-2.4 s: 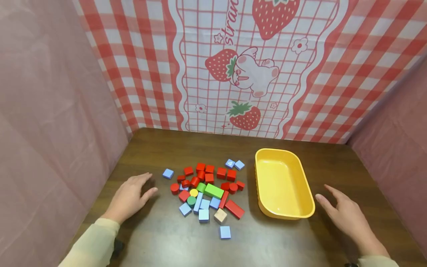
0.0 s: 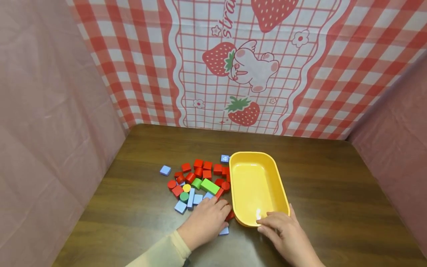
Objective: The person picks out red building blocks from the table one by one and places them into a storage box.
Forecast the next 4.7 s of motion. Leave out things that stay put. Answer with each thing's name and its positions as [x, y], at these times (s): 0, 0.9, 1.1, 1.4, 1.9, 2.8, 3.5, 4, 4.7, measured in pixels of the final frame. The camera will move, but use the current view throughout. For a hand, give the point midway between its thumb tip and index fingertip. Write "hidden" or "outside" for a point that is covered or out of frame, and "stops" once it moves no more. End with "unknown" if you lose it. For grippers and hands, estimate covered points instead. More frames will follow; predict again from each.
long red rectangular block: [230, 216] [226, 219] [227, 220] [228, 217] [235, 208] [252, 211] [254, 214] [249, 216] [249, 216]
left hand: [234, 216] [228, 214] [228, 214] [230, 213] [240, 210] [257, 213] [256, 210] [246, 196] [219, 205]

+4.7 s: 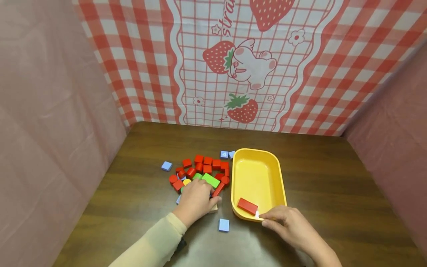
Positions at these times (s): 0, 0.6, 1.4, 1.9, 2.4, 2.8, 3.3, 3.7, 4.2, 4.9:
long red rectangular block: [218, 190] [218, 190] [247, 188] [256, 193] [255, 194] [254, 194] [253, 191] [247, 191] stops
red cube block: [178, 185] [178, 185] [178, 185] [178, 185] [178, 185] [178, 185] [178, 185] [178, 185] [178, 188] [204, 181]
left hand: [220, 198] [215, 194] [244, 188] [252, 192] [249, 192] [249, 194] [250, 194] [240, 182] [184, 184] [214, 182]

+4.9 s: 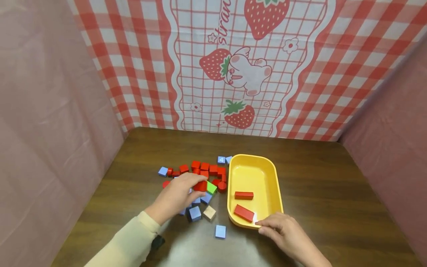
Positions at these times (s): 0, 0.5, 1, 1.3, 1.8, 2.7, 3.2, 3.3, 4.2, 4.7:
red cube block: [200, 186] [254, 204] [252, 202] [243, 204] stops
red cylinder block: [165, 184] [165, 184] [165, 184] [165, 184] [166, 185] [168, 187] [204, 190] [216, 192] [230, 198] [230, 198]
left hand: [210, 187] [259, 204] [258, 200] [231, 183] [182, 181] [178, 189] [214, 188] [226, 192] [227, 186] [196, 178]
right hand: [260, 227] [262, 227] [261, 227] [260, 227] [259, 228] [285, 194] [278, 201] stops

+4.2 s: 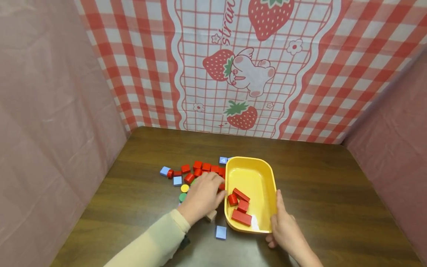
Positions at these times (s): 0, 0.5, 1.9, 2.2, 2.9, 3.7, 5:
red cylinder block: [189, 178] [192, 179] [237, 209] [236, 209] [233, 209] stops
short red cylinder block: [170, 174] [170, 174] [170, 174] [170, 174] [170, 174] [171, 174] [241, 206]
left hand: [228, 187] [198, 178] [245, 209] [244, 208] [243, 208] [180, 172] [248, 205]

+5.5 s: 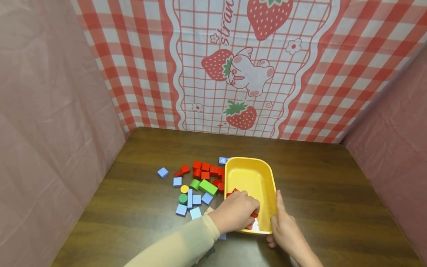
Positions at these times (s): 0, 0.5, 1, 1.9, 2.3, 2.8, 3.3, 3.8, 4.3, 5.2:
small red block: [178, 174] [178, 174] [195, 173] [224, 172] [228, 179] [232, 187] stops
flat red square block: [185, 169] [185, 169] [185, 169] [185, 169] [185, 169] [185, 169] [186, 168] [187, 168] [237, 182] [243, 191]
left hand: [258, 217] [234, 187] [187, 171] [229, 172] [240, 184] [222, 165] [197, 170] [194, 168] [243, 181] [246, 180]

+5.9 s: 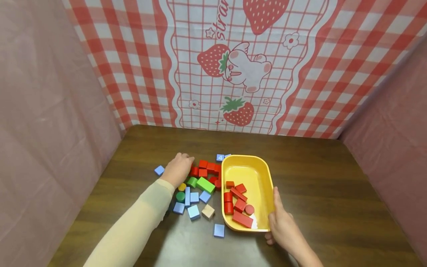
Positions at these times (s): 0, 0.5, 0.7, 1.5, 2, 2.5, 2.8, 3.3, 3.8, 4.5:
red cube block: [193, 164] [217, 159] [235, 171] [236, 176] stops
red cylinder block: [194, 171] [194, 171] [194, 171] [194, 171] [196, 170] [198, 170] [197, 170] [245, 187] [253, 200] [260, 193]
left hand: [196, 163] [223, 160] [239, 170] [241, 176] [216, 158] [203, 167] [204, 167] [250, 186] [257, 201] [210, 160]

